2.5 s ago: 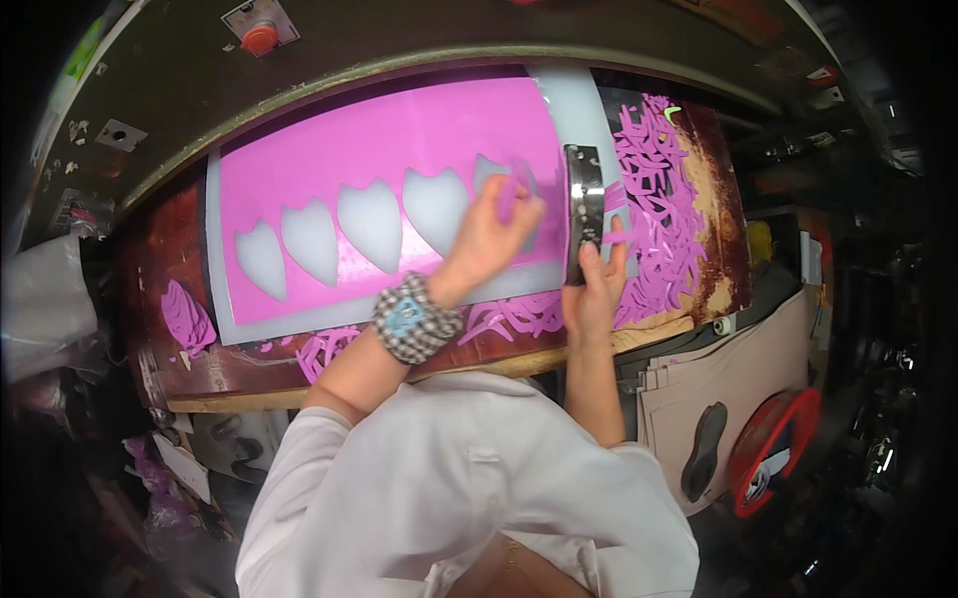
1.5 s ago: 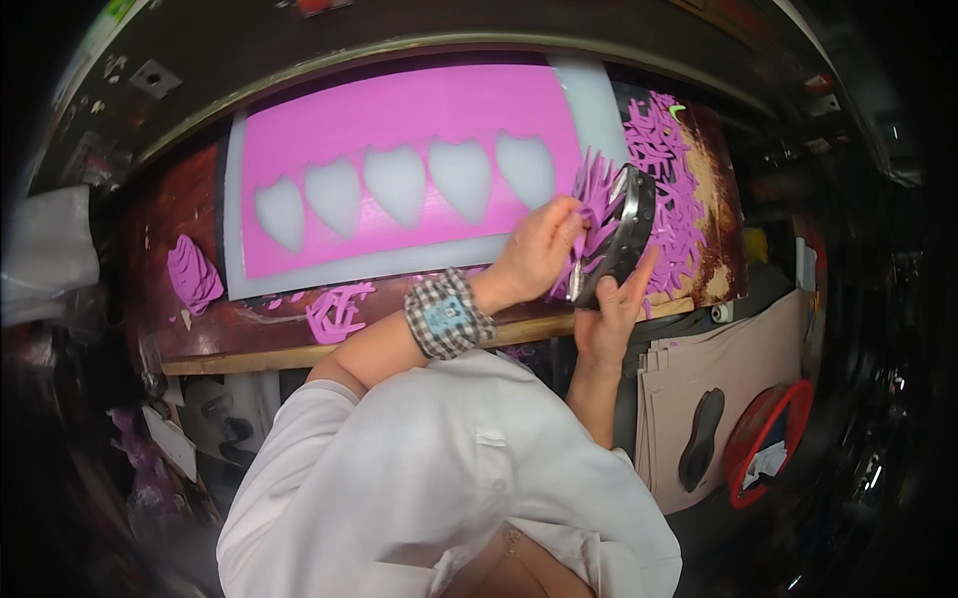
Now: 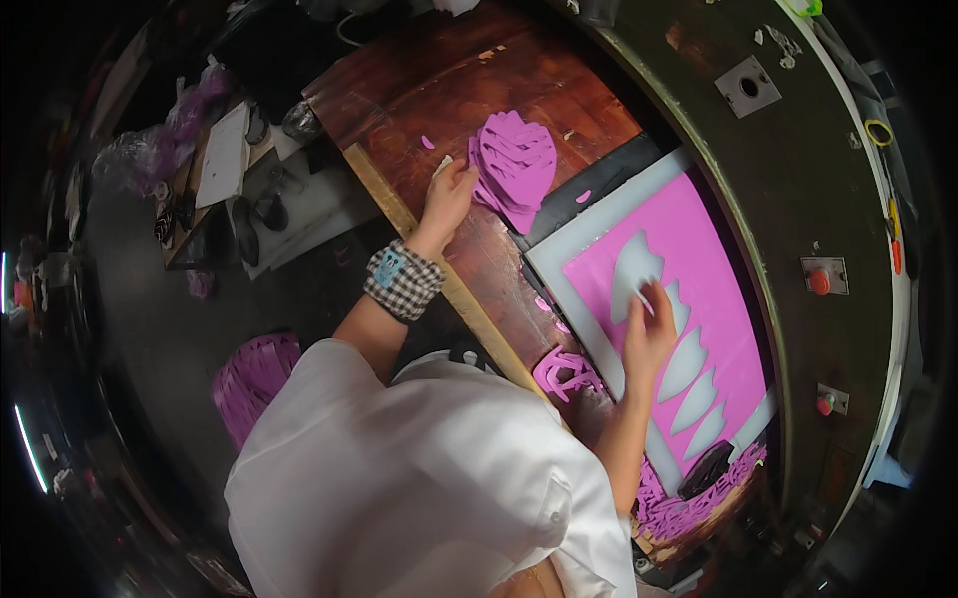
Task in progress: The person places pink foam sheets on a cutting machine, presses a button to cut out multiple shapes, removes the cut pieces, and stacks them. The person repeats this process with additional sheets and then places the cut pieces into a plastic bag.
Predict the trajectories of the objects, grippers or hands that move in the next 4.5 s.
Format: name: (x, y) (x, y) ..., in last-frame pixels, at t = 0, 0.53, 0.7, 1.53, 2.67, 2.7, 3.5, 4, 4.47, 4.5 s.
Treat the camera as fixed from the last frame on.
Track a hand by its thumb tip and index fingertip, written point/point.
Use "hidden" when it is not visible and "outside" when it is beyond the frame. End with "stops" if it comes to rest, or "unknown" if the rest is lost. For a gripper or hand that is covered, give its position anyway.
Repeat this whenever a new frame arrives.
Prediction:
stack of pink foam cutouts: (518, 167) (528, 163) (531, 160) (516, 207) (459, 159) stops
left hand: (472, 168)/(461, 158) (505, 160)/(509, 143) (513, 159)/(505, 141) (514, 242)/(488, 165) outside outside outside (339, 38)/(357, 39) outside outside
right hand: (633, 298)/(651, 280) (553, 171)/(565, 163) (535, 189)/(560, 173) (582, 211)/(548, 176) (652, 321)/(656, 310) (650, 322)/(654, 311) (628, 370)/(630, 358) (611, 364)/(616, 351) (537, 242)/(544, 232) (533, 237)/(540, 226)

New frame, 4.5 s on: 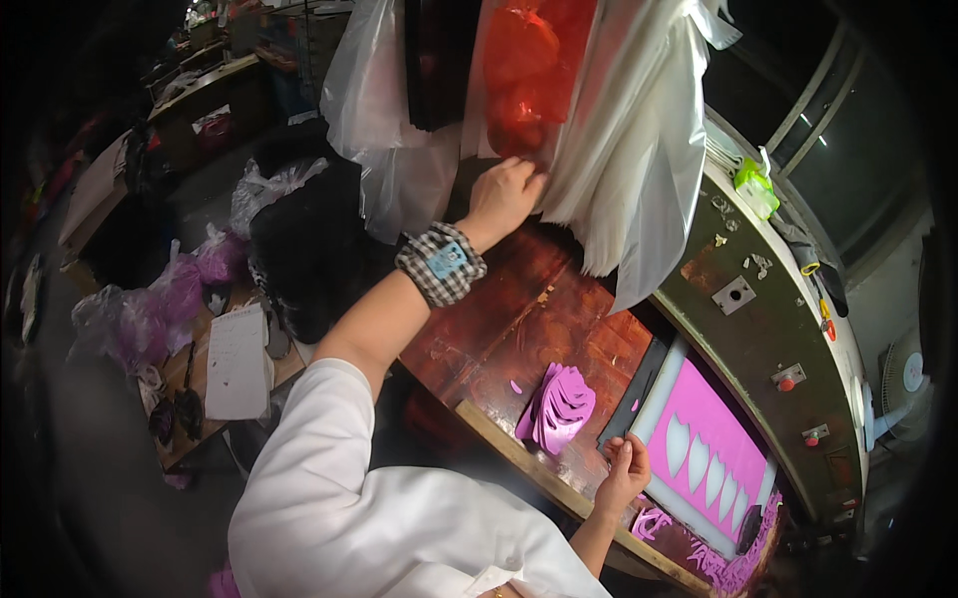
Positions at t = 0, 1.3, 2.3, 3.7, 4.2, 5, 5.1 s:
clear plastic bag: (516, 132) (308, 404) (219, 437) (191, 385) (231, 378) (244, 373) (251, 381)
left hand: (540, 178)/(534, 168) (268, 451)/(261, 424) (238, 442)/(239, 442) (165, 399)/(162, 401) (214, 415)/(215, 408) (219, 420)/(226, 409) (213, 406)/(220, 401)
right hand: (627, 447)/(626, 438) (367, 496)/(358, 492) (250, 442)/(248, 439) (242, 344)/(227, 327) (278, 356)/(267, 324) (246, 415)/(236, 391) (253, 425)/(248, 401)

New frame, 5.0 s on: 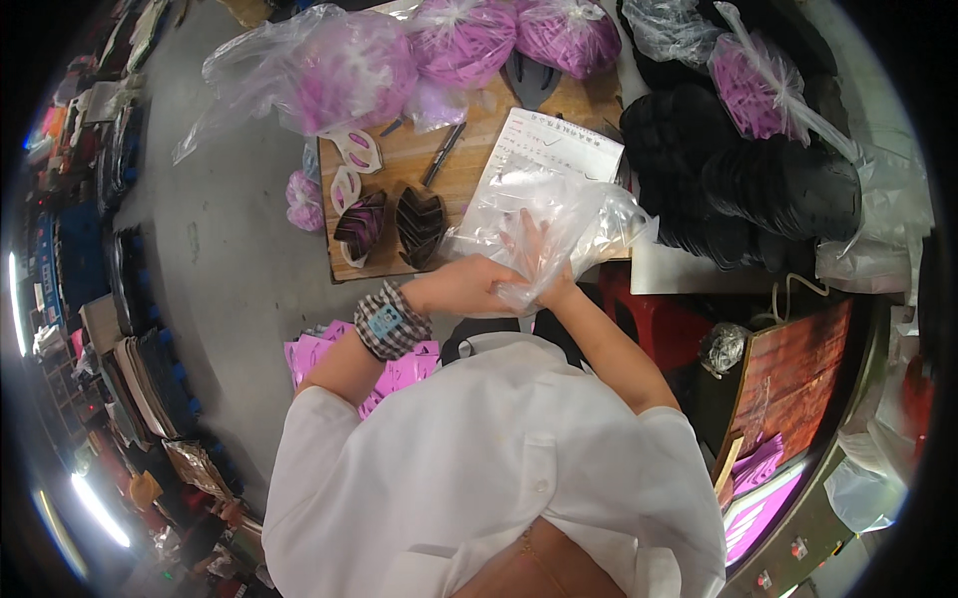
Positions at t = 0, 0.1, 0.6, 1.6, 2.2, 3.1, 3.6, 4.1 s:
clear plastic bag: (554, 232) (554, 242) (503, 242) (535, 226) (529, 226) (519, 216) stops
left hand: (504, 302)/(518, 286) (494, 270)/(504, 261) (454, 212)/(441, 181) (489, 250)/(497, 212) (484, 233)/(494, 215) (545, 281)/(548, 265) (632, 306)/(651, 265) (756, 445)/(765, 420)
right hand: (512, 267)/(510, 228) (513, 282)/(517, 243) (499, 300)/(502, 265) (537, 257)/(538, 235) (540, 227)/(552, 191) (549, 284)/(542, 271) (657, 386)/(663, 370) (744, 459)/(750, 460)

